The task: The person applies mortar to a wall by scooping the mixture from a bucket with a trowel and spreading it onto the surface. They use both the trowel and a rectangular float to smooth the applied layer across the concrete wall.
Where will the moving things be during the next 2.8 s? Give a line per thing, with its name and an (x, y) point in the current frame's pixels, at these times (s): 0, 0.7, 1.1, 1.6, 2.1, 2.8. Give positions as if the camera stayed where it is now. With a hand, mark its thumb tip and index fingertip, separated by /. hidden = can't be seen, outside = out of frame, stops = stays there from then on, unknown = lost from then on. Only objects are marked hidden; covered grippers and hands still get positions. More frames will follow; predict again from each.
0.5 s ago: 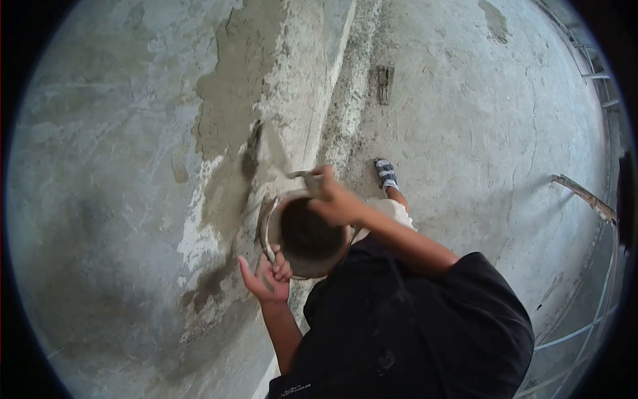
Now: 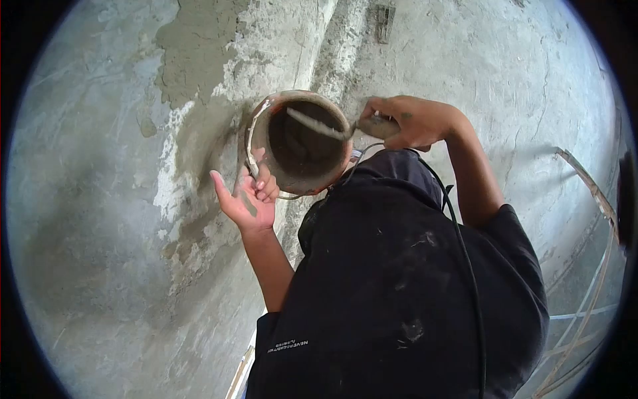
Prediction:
round mortar bucket: (301, 143) (310, 120) (276, 161) (271, 197) (268, 201) (281, 185)
pointed masonry trowel: (341, 131) (347, 134) (341, 69) (245, 79) (225, 87) (331, 164)
left hand: (211, 171)/(265, 152) (213, 158)/(272, 141) (202, 219)/(243, 191) (202, 243)/(234, 222) (202, 245)/(237, 226) (224, 218)/(262, 199)
right hand: (387, 141)/(366, 120) (382, 116)/(364, 124) (400, 84)/(367, 71) (258, 121)/(269, 90) (237, 126)/(249, 97) (371, 166)/(346, 151)

